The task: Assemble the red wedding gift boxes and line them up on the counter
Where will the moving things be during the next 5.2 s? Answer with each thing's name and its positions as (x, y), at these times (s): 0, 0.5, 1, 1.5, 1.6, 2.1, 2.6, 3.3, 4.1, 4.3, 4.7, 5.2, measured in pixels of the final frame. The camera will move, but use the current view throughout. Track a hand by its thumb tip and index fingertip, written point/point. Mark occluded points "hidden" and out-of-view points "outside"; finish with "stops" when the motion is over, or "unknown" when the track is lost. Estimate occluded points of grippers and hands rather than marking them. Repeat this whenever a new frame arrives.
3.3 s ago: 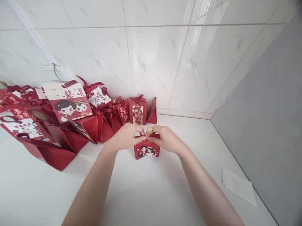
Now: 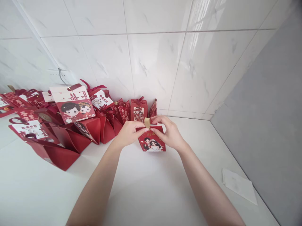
red gift box with bride and groom picture: (151, 139) (150, 141) (147, 143) (147, 144) (148, 146) (148, 146) (152, 146) (153, 147) (152, 143) stops
left hand: (147, 129)/(146, 133) (148, 132)/(148, 133) (145, 135)/(146, 135) (145, 136)/(145, 135) (146, 139)/(147, 135) (150, 137)/(148, 139) (152, 141)/(148, 142) (153, 142)/(153, 139) (150, 131)/(153, 132) (150, 131)/(153, 129) (150, 133)/(153, 133) (149, 133)/(153, 133)
right hand: (154, 129)/(152, 125) (152, 133)/(151, 133) (149, 136)/(150, 134) (147, 135)/(148, 135) (148, 139)/(147, 132) (159, 135)/(156, 135) (163, 134)/(163, 136) (168, 140)/(167, 135) (160, 132)/(150, 130) (160, 131)/(151, 131) (158, 134)/(149, 132) (158, 134)/(149, 133)

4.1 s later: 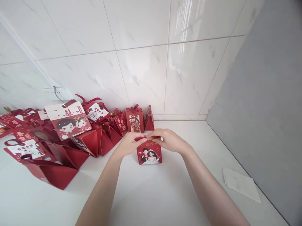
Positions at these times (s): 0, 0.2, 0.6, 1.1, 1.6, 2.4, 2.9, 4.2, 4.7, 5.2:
red gift box with bride and groom picture: (149, 151) (149, 151) (148, 151) (149, 151) (149, 151) (148, 150) (148, 151) (148, 152) (147, 145) (149, 151)
left hand: (147, 139)/(149, 139) (146, 139)/(150, 137) (146, 141)/(150, 140) (146, 141)/(150, 140) (147, 142)/(149, 140) (147, 141)/(148, 139) (145, 143)/(148, 141) (146, 151)/(142, 138) (138, 145)/(142, 142) (144, 152)/(144, 147)
right hand: (156, 139)/(146, 138) (156, 138)/(146, 139) (154, 141)/(145, 140) (154, 142)/(145, 141) (154, 142)/(144, 138) (152, 141)/(144, 142) (152, 144)/(145, 145) (152, 145)/(149, 137) (158, 143)/(154, 139) (160, 149)/(159, 151)

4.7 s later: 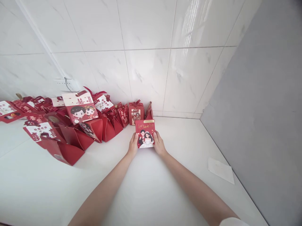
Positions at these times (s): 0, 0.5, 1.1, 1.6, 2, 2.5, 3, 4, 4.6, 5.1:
red gift box with bride and groom picture: (145, 134) (147, 139) (151, 139) (148, 138) (147, 138) (144, 136) (145, 137) (142, 141) (139, 139) (139, 139)
left hand: (138, 133)/(142, 132) (142, 139)/(143, 136) (148, 149)/(145, 148) (146, 151)/(145, 151) (144, 153)/(144, 154) (146, 143)/(144, 141) (147, 151)/(145, 154) (136, 146)/(134, 146) (128, 141)/(126, 136) (142, 150)/(132, 133)
right hand: (155, 133)/(152, 130) (156, 138)/(155, 140) (151, 148)/(154, 145) (153, 147)/(153, 146) (153, 150)/(154, 148) (150, 139)/(150, 139) (152, 146)/(152, 147) (149, 138)/(150, 138) (150, 156)/(149, 156) (146, 144)/(143, 140)

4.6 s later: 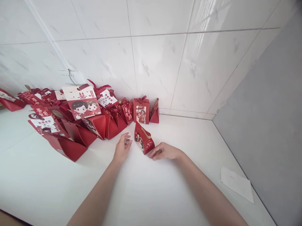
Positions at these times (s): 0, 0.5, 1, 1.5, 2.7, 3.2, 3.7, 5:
red gift box with bride and groom picture: (143, 139) (143, 139) (143, 140) (139, 139) hidden hidden outside hidden
left hand: (131, 141)/(129, 134) (146, 151)/(135, 132) (141, 150)/(145, 138) (126, 138)/(148, 139) unknown
right hand: (154, 160)/(153, 158) (151, 146)/(148, 140) (152, 146)/(152, 134) (145, 146)/(149, 125) (157, 152)/(159, 142) (157, 154)/(161, 143) (158, 155)/(162, 143) (156, 155)/(159, 143)

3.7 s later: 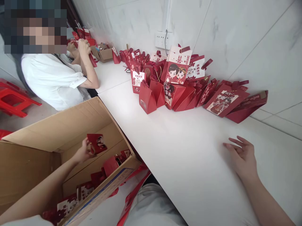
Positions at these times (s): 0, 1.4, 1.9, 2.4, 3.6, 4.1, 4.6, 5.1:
red gift box with gold Chinese characters: (248, 107) (248, 107) (248, 107) (248, 107) (248, 107) (245, 101) (254, 133) (257, 136)
left hand: (99, 153)/(89, 137) (121, 135)/(115, 130) unknown
right hand: (226, 145)/(237, 138) (225, 144)/(233, 136) (225, 143)/(232, 135) (225, 144)/(232, 135) (224, 140)/(228, 133) (267, 91)/(275, 88) (299, 135)/(291, 133) (292, 133)/(281, 128)

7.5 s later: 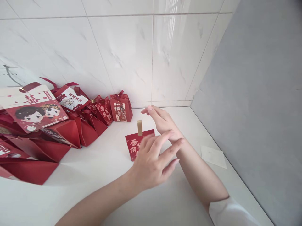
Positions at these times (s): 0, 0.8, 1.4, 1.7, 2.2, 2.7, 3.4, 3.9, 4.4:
red gift box with gold Chinese characters: (138, 144) (139, 145) (135, 140) (131, 144) (131, 142) (134, 141) (139, 138) (136, 141) (135, 142)
left hand: (174, 158)/(182, 143) (137, 130)/(127, 138) (130, 126)/(132, 132) (131, 133)/(133, 137) (130, 131)/(131, 133) (133, 130)/(134, 127) (131, 127)/(129, 135) (131, 134)/(132, 139) (130, 134)/(129, 141)
right hand: (149, 106)/(142, 114) (144, 130)/(147, 133) (139, 127)/(141, 127) (139, 133)/(140, 136) (138, 130)/(136, 134) (136, 126)/(136, 130) (140, 124)/(136, 128) (140, 133)/(140, 134) (137, 132)/(137, 134)

